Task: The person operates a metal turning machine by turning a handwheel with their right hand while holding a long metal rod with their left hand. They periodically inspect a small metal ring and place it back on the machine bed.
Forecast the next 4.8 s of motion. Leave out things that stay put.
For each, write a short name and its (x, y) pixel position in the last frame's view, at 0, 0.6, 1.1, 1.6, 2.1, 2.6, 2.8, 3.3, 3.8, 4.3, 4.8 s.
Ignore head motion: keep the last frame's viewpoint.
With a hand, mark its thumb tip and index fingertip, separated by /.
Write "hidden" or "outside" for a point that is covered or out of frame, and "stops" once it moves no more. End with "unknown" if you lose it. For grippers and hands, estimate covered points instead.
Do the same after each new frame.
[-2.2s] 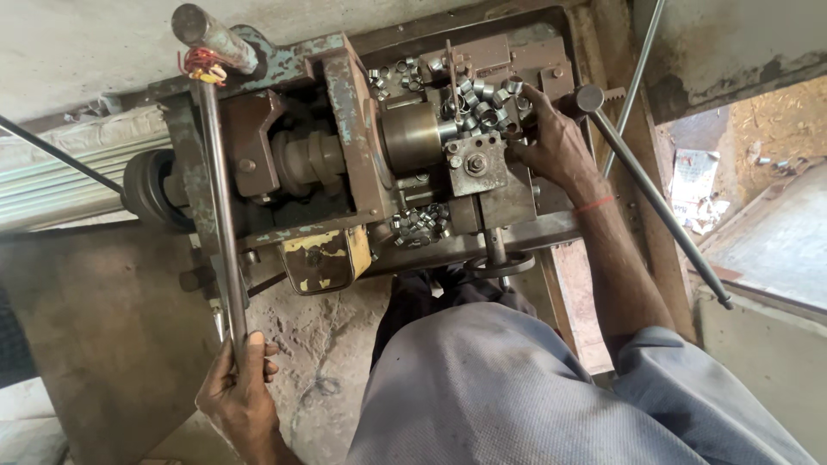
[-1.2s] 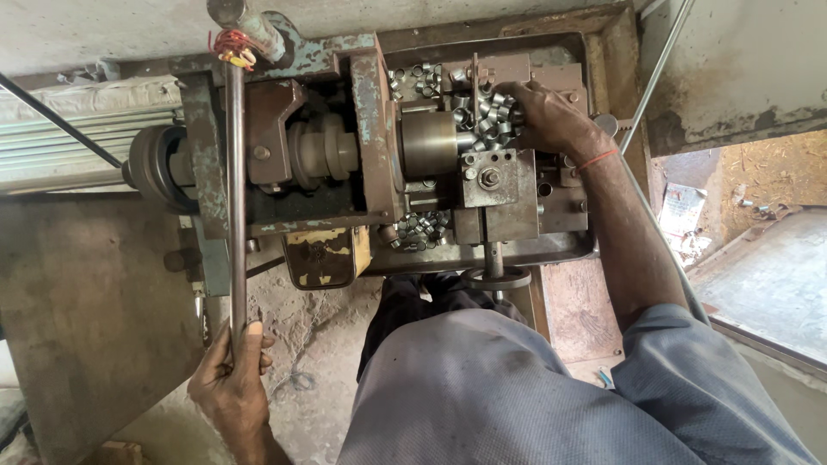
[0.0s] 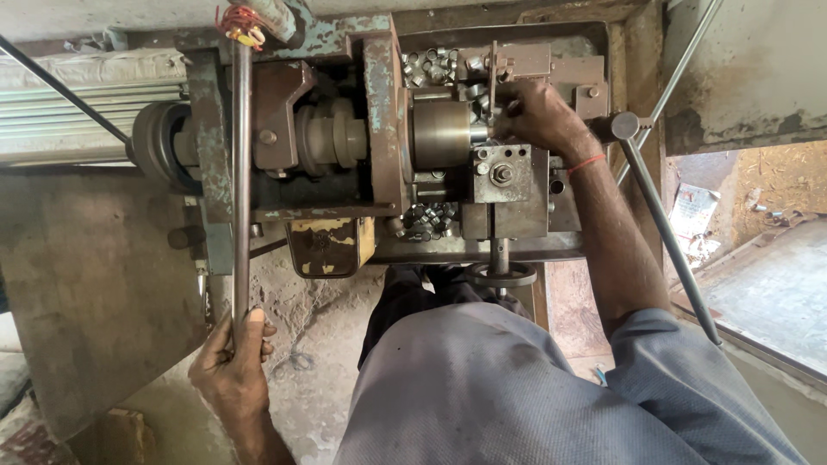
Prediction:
small metal ring: (557, 186) (557, 186) (557, 186) (557, 186) (557, 186) (551, 169) (550, 167) hidden hidden hidden hidden
left hand: (256, 316)/(246, 305) (252, 322)/(237, 310) (255, 321)/(240, 309) (249, 316)/(249, 313) (242, 317)/(245, 314) (240, 313)/(238, 310) stops
right hand: (496, 123)/(493, 102) (498, 118)/(479, 109) (497, 113)/(488, 104) outside/(488, 11) (643, 36)/(568, 53) (546, 189)/(549, 162) (547, 185)/(551, 165) (538, 192)/(537, 174) (544, 172)/(542, 168) (550, 152)/(546, 141) (533, 114)/(556, 92)

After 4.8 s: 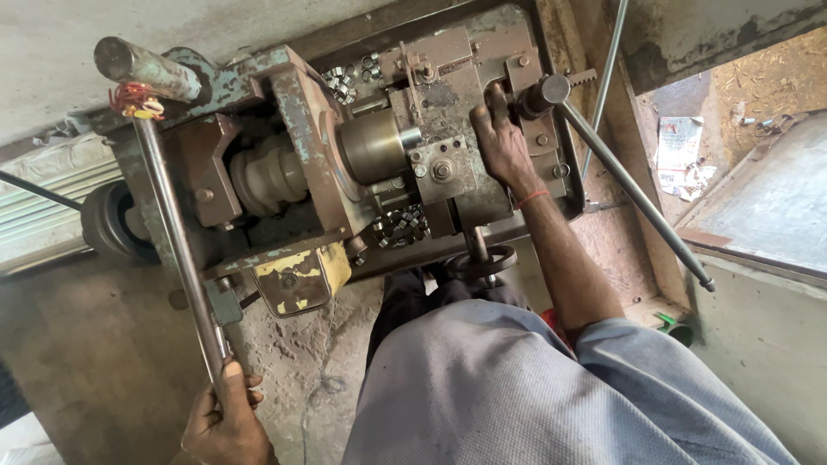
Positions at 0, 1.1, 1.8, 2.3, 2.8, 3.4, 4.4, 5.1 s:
left hand: (231, 366)/(239, 368) (230, 368)/(235, 367) (237, 368)/(241, 366) (237, 369)/(238, 364) (238, 370)/(232, 365) (246, 369)/(236, 357) (274, 361)/(272, 339) (293, 316)/(291, 294)
right hand: (476, 102)/(500, 69) (540, 182)/(540, 173) (515, 190)/(512, 178) (566, 221)/(567, 218) (534, 240)/(532, 243) (500, 306)/(517, 305) (425, 176)/(427, 159) (448, 135)/(446, 130)

